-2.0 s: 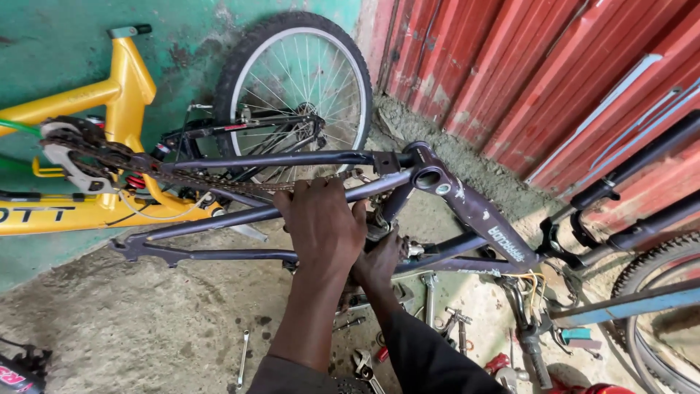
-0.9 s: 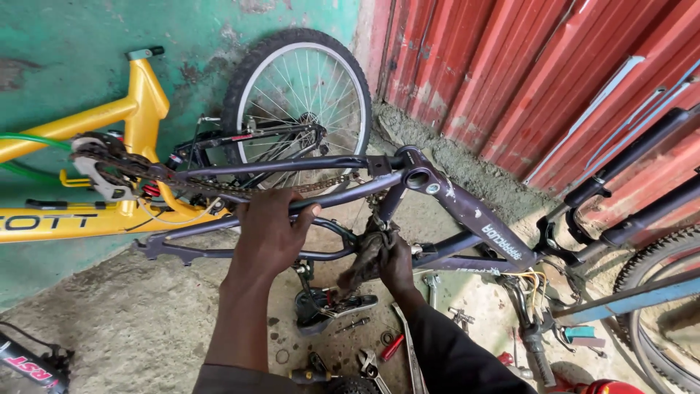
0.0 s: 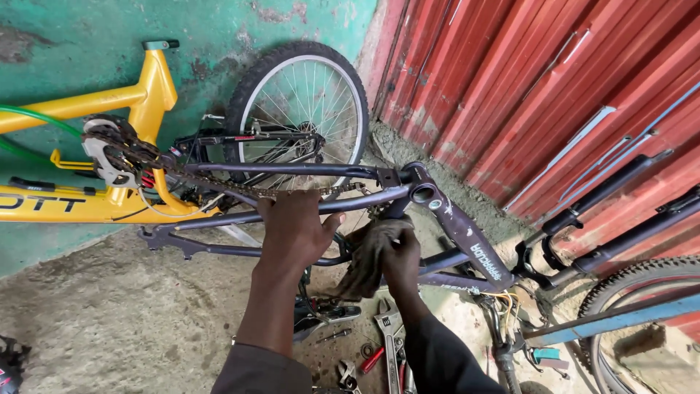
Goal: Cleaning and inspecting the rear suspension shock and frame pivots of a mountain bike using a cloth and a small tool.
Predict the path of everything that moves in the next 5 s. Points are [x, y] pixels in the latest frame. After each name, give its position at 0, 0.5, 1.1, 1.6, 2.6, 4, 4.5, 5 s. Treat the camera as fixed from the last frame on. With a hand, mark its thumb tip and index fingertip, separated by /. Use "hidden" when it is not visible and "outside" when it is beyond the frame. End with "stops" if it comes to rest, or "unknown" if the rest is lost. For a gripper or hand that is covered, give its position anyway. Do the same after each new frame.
dirty grey-brown cloth: [370, 254] [427, 262] [393, 257] [368, 234] [361, 253] [399, 250] [377, 242] [364, 234]
left hand: [339, 214]/[318, 208] [390, 233]/[373, 254] [344, 225]/[341, 239] [339, 227]/[343, 231] [344, 230]/[346, 231] [321, 174]/[310, 199] [323, 179]/[313, 200] [318, 179]/[311, 196]
right hand: [384, 236]/[388, 232] [446, 242]/[433, 237] [394, 251]/[394, 238] [343, 246]/[355, 230] [367, 229]/[363, 214] [390, 208]/[379, 208] [402, 216]/[381, 214] [394, 211]/[385, 214]

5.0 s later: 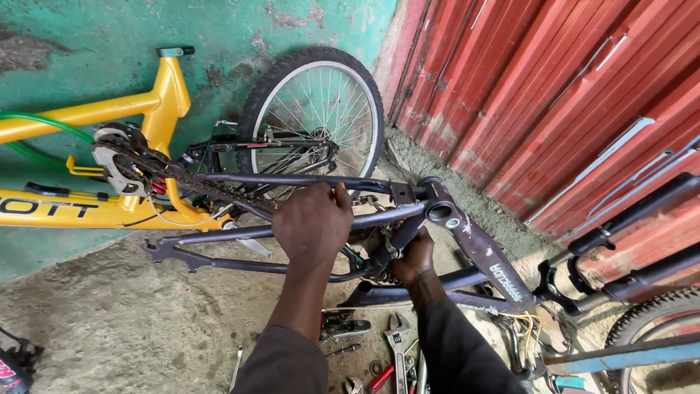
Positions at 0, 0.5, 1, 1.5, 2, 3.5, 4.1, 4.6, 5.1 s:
dirty grey-brown cloth: [381, 246] [404, 251] [389, 245] [410, 253] [380, 243] [400, 295] [350, 253] [349, 248] [343, 250]
left hand: [336, 189]/[328, 207] [339, 190]/[330, 209] [332, 186]/[326, 206] [341, 190]/[329, 210] [337, 188]/[331, 207] [418, 307]/[419, 320] [354, 228]/[361, 241] [359, 214]/[366, 223] [348, 243]/[335, 255]
right hand: [412, 223]/[403, 226] [422, 232]/[409, 230] [408, 226]/[393, 226] [442, 231]/[419, 231] [420, 218]/[399, 221] [427, 372]/[438, 345] [446, 247]/[437, 248] [425, 254]/[421, 261] [415, 266]/[415, 273]

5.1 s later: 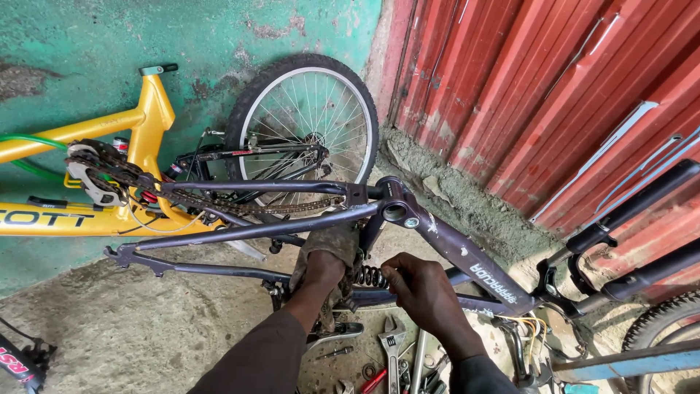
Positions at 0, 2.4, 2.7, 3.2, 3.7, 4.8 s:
dirty grey-brown cloth: [332, 254] [338, 264] [338, 270] [337, 265] [338, 262] [334, 260]
left hand: [337, 248]/[325, 259] [343, 238]/[338, 254] [357, 232]/[346, 244] [335, 243]/[336, 239] [336, 239]/[332, 240] [354, 250]/[354, 241]
right hand: [382, 272]/[385, 279] [366, 306]/[371, 307] [367, 317]/[365, 307] [369, 318]/[367, 308] [370, 325]/[370, 311] [367, 327]/[370, 313]

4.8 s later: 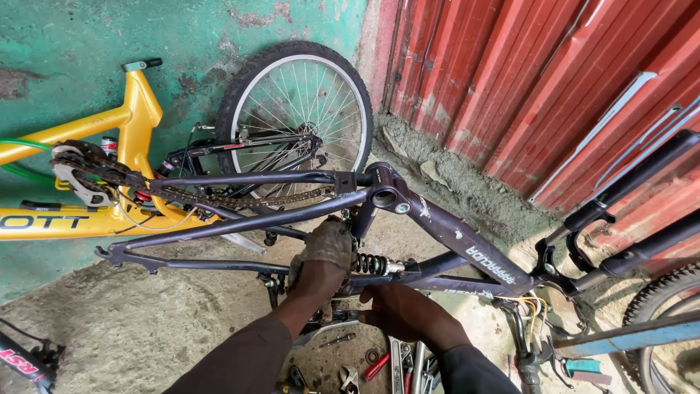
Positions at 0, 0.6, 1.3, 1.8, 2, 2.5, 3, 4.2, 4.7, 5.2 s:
dirty grey-brown cloth: [328, 252] [335, 249] [325, 251] [333, 258] [326, 257] [324, 250] [324, 255] [337, 271] [354, 321] [351, 353]
left hand: [348, 240]/[347, 231] [371, 236]/[342, 223] [362, 252]/[356, 247] [345, 238]/[343, 231] [326, 234]/[327, 219] [329, 229]/[331, 221] [335, 231]/[338, 233] [341, 284]/[348, 290] [337, 312]/[338, 287] [355, 346]/[361, 330]
right hand: [363, 316]/[365, 303] [362, 320]/[366, 311] [369, 317]/[368, 304] [366, 317]/[370, 306] [366, 317]/[369, 306] [361, 321]/[365, 308] [362, 326]/[365, 315] [364, 318]/[364, 264] [388, 300]/[380, 269] [406, 356]/[403, 305]

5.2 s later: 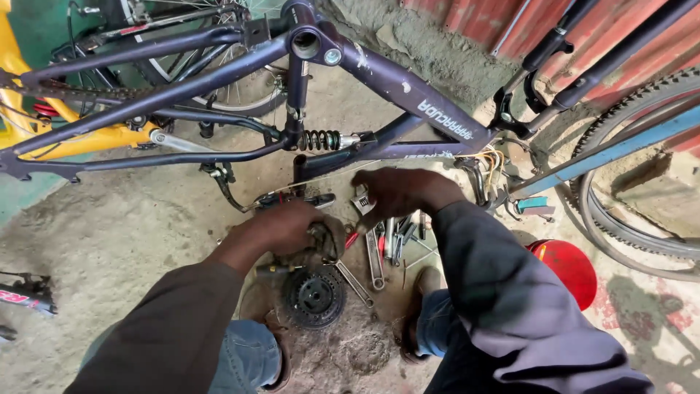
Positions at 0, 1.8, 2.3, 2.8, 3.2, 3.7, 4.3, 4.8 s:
dirty grey-brown cloth: [317, 243] [495, 261] [495, 261] [495, 261] [495, 261] [495, 261] hidden hidden
yellow toothbrush: hidden hidden hidden hidden hidden [564, 293] [375, 66] [386, 81]
right hand: [359, 230]/[353, 187] [510, 274]/[518, 275] [534, 277]/[544, 280] [520, 277]/[524, 282] [509, 272]/[515, 279] [565, 305]/[551, 299] [391, 93]/[385, 96] [388, 111]/[380, 132]

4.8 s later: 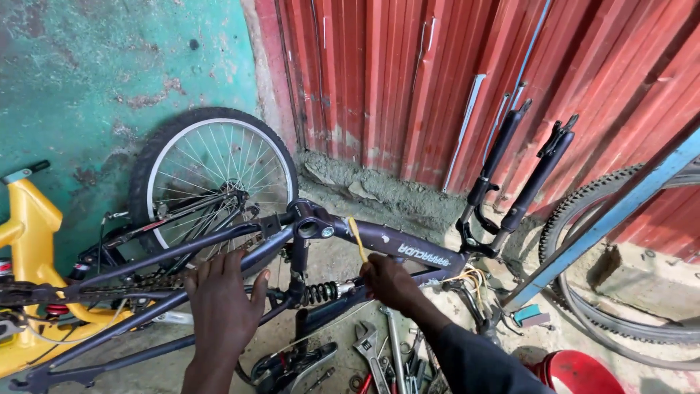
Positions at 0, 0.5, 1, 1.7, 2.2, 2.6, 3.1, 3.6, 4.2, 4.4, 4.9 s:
yellow toothbrush: [358, 241] [345, 270] [375, 270] [376, 271] [383, 268] [374, 269] [397, 264] [386, 224] [354, 223] [346, 218] [342, 215]
right hand: [366, 262]/[362, 281] [344, 280]/[343, 297] [371, 276]/[361, 284] [368, 279]/[365, 290] [374, 269]/[367, 283] [366, 276]/[368, 290] [381, 278]/[379, 289] [385, 244]/[398, 237] [368, 228]/[372, 240] [360, 222]/[368, 234] [363, 220]/[363, 221]

